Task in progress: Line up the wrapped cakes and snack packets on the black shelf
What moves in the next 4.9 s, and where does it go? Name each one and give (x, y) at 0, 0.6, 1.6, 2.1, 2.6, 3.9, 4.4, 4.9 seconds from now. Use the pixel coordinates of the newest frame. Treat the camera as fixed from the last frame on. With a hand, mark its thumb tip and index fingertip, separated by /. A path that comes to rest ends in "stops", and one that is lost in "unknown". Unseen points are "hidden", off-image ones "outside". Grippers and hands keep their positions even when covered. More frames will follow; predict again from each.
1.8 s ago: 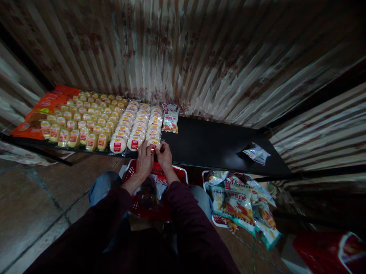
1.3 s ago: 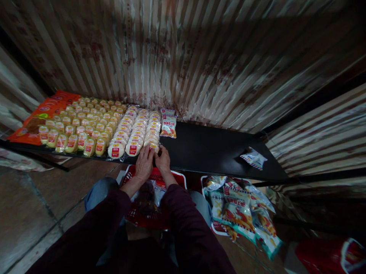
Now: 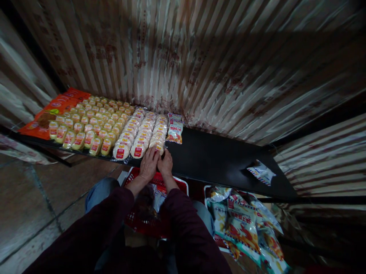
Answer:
small white snack packet with striped ends: (160, 196) (160, 196) (160, 196) (160, 196) (160, 196) (151, 202) (153, 205) (156, 215)
left hand: (156, 159)/(160, 151) (155, 159)/(158, 151) (155, 160)/(159, 150) (155, 160)/(160, 151) (156, 161)/(161, 152) (148, 203)/(146, 205) (149, 200)/(148, 202) (158, 198)/(155, 196)
right hand: (161, 154)/(164, 149) (160, 153)/(165, 147) (164, 143)/(164, 139) (165, 142)/(165, 138) (173, 142)/(175, 138) (162, 200)/(160, 201) (167, 197)/(161, 196) unknown

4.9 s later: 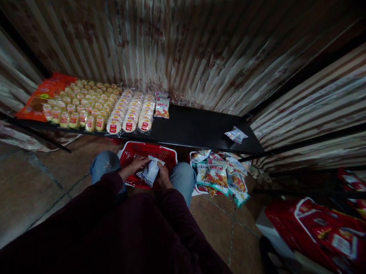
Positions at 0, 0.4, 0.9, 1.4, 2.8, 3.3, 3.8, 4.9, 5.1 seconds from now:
small white snack packet with striped ends: (151, 172) (151, 170) (151, 168) (144, 164) (145, 163) (149, 163) (155, 166) (149, 169) (150, 165)
left hand: (151, 160)/(149, 161) (154, 163)/(152, 164) (150, 160)/(149, 160) (143, 157)/(142, 159) unknown

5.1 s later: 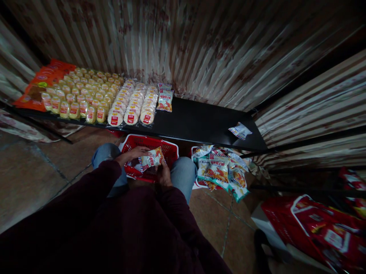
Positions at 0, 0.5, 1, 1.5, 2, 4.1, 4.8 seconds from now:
small white snack packet with striped ends: (151, 159) (157, 152) (155, 154) (155, 152) (152, 160) (155, 161) (161, 151)
left hand: (150, 155)/(150, 152) (148, 153)/(148, 154) (149, 148)/(147, 150) (149, 142)/(148, 145) (153, 150)/(149, 153) unknown
right hand: (162, 159)/(159, 159) (162, 160)/(162, 159) (163, 160)/(161, 158) (161, 161)/(161, 160) (161, 159)/(158, 157) (164, 155)/(160, 158) (170, 149)/(165, 150)

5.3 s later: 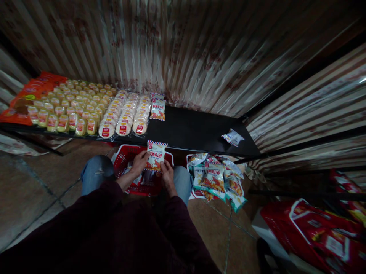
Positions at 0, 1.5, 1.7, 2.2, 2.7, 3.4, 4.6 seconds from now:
small white snack packet with striped ends: (156, 156) (162, 141) (163, 139) (164, 133) (164, 122) (160, 116) (159, 116)
left hand: (150, 153)/(151, 154) (157, 143)/(156, 141) (158, 144)/(156, 141) (157, 138)/(156, 134) (157, 135)/(157, 126) (157, 135)/(161, 125) (157, 135)/(161, 125)
right hand: (161, 163)/(161, 160) (167, 149)/(168, 145) (168, 148)/(169, 143) (167, 141)/(170, 136) (167, 130)/(169, 127) (164, 125)/(165, 121) unknown

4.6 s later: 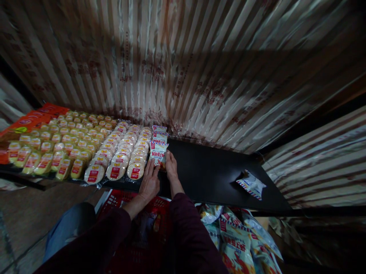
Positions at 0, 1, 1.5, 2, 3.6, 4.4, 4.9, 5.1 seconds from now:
small white snack packet with striped ends: hidden (124, 238) (124, 238) (127, 226) (131, 259) outside outside outside

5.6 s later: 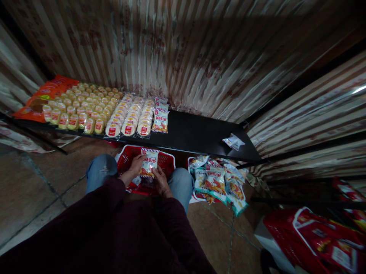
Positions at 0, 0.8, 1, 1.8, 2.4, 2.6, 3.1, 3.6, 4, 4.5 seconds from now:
left hand: (148, 154)/(147, 156) (145, 161)/(147, 159) (151, 164)/(151, 161) (153, 165)/(151, 165) (151, 167)/(149, 166) (151, 166)/(150, 165) (150, 167)/(150, 165) (146, 168)/(146, 168) (150, 170)/(148, 170) (150, 170)/(147, 170)

